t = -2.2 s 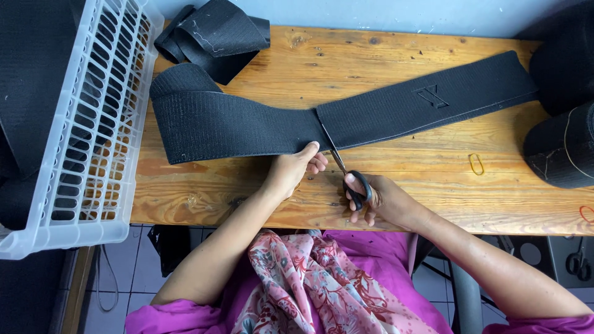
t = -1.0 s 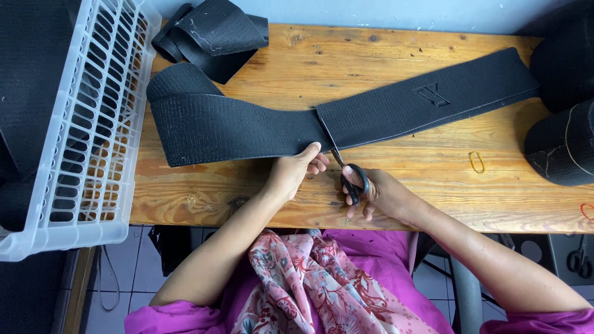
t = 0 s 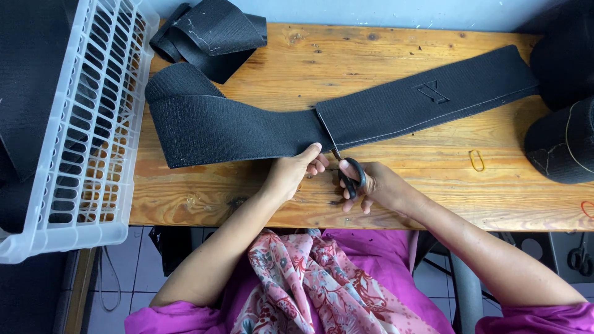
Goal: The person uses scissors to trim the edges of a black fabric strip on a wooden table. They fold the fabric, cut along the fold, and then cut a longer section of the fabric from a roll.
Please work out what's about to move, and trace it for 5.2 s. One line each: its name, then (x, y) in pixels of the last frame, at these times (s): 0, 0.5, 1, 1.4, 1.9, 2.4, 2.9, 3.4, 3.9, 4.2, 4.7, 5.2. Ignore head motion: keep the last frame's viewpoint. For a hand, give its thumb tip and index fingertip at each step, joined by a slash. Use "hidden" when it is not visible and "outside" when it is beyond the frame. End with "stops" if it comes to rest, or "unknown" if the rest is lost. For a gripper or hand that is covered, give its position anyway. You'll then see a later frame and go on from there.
black-handled scissors: (338, 157) (342, 160) (340, 159) (340, 161) (341, 161) (342, 163) (347, 168) (360, 191) (371, 190) (368, 196) stops
long black fabric strip with rolled end: (215, 128) (216, 131) (216, 131) (212, 133) (209, 128) (200, 132) (205, 129) (201, 131) (201, 137) stops
left hand: (320, 147)/(327, 159) (332, 163)/(342, 173) (331, 107)/(345, 97) (332, 115)/(347, 103) (325, 105)/(318, 102) (326, 113)/(322, 112) (331, 107)/(333, 104) (325, 112)/(326, 108) (321, 116)/(321, 112) (321, 114)/(322, 109) (319, 116)/(320, 110) (312, 117)/(312, 113)
right hand: (335, 162)/(339, 189) (337, 166)/(342, 193) (337, 168)/(344, 193) (336, 168)/(342, 193) (338, 168)/(341, 191) (341, 174)/(343, 195) (343, 176)/(343, 199) (369, 209)/(374, 217) (403, 203)/(401, 189) (398, 184)/(396, 167) (361, 147)/(349, 125) (360, 149)/(347, 124)

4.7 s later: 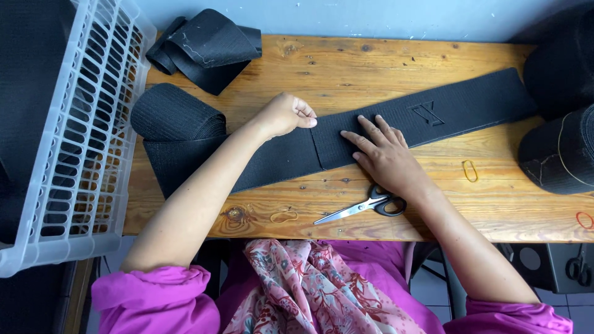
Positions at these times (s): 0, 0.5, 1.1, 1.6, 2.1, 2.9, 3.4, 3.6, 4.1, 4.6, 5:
black-handled scissors: (364, 205) (364, 205) (364, 205) (364, 205) (364, 205) (359, 205) (363, 206) (381, 208) (417, 93) (389, 111) (388, 109)
right hand: (356, 157)/(344, 134) (355, 158)/(342, 133) (357, 158)/(335, 131) (356, 158)/(332, 131) (358, 161)/(334, 134) (391, 210)/(385, 191) (389, 220)/(391, 203) (399, 233)/(391, 228) (392, 126)/(398, 123) (372, 136)/(380, 134) (373, 134)/(381, 132)

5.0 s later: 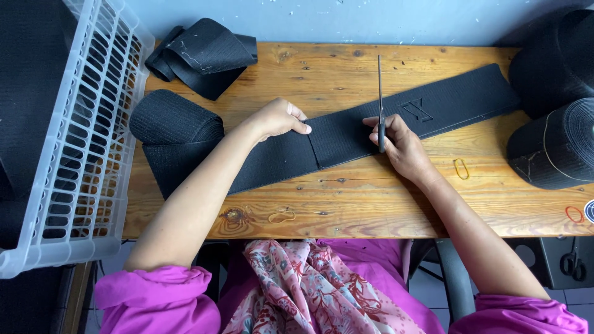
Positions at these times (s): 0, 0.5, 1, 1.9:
black-handled scissors: (381, 109) (375, 113) (372, 115) (352, 211)
right hand: (368, 134)/(375, 132) (362, 136)/(369, 133) (361, 138)/(369, 134) (360, 223)/(364, 250)

